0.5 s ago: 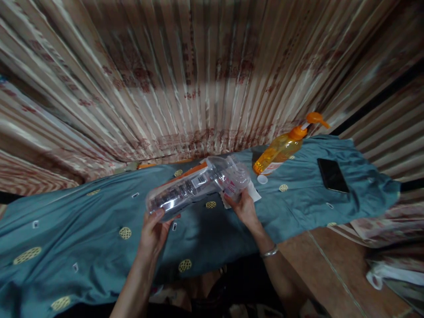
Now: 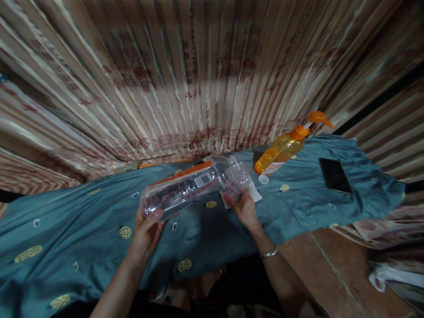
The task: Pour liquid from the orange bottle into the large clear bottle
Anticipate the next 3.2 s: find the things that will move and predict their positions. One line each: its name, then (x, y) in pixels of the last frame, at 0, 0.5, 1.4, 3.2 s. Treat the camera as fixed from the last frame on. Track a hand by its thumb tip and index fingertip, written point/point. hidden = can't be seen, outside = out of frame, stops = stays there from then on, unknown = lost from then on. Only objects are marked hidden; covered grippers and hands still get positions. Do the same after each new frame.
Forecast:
large clear bottle with orange label: (184, 188) (187, 187) (188, 179) hidden
small clear bottle with pink label: (238, 179) (239, 178) (243, 177) (249, 181)
left hand: (166, 206)/(151, 180) (169, 205)/(152, 179) (163, 193)/(151, 161) unknown

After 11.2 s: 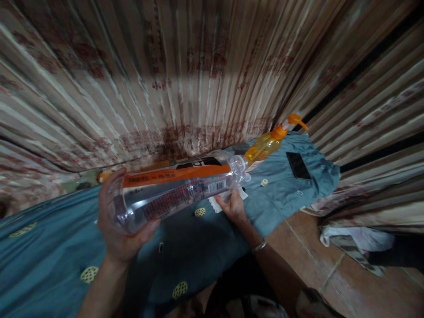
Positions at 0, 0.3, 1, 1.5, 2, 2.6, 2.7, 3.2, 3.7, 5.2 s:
large clear bottle with orange label: (179, 190) (180, 190) (184, 195) (183, 195) (185, 198) (188, 202) (188, 202) (188, 209) (187, 216) (181, 215)
small clear bottle with pink label: (240, 178) (237, 178) (230, 177) stops
left hand: (164, 218)/(120, 173) (163, 215)/(125, 175) (161, 226)/(125, 191) (162, 225)/(126, 192) unknown
right hand: (214, 193)/(223, 193) (214, 193)/(222, 193) (213, 193)/(220, 189) stops

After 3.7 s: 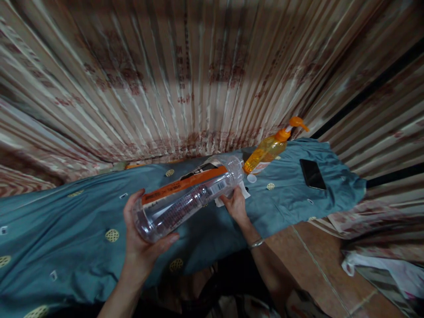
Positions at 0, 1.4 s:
left hand: (175, 230)/(140, 192) (172, 220)/(137, 186)

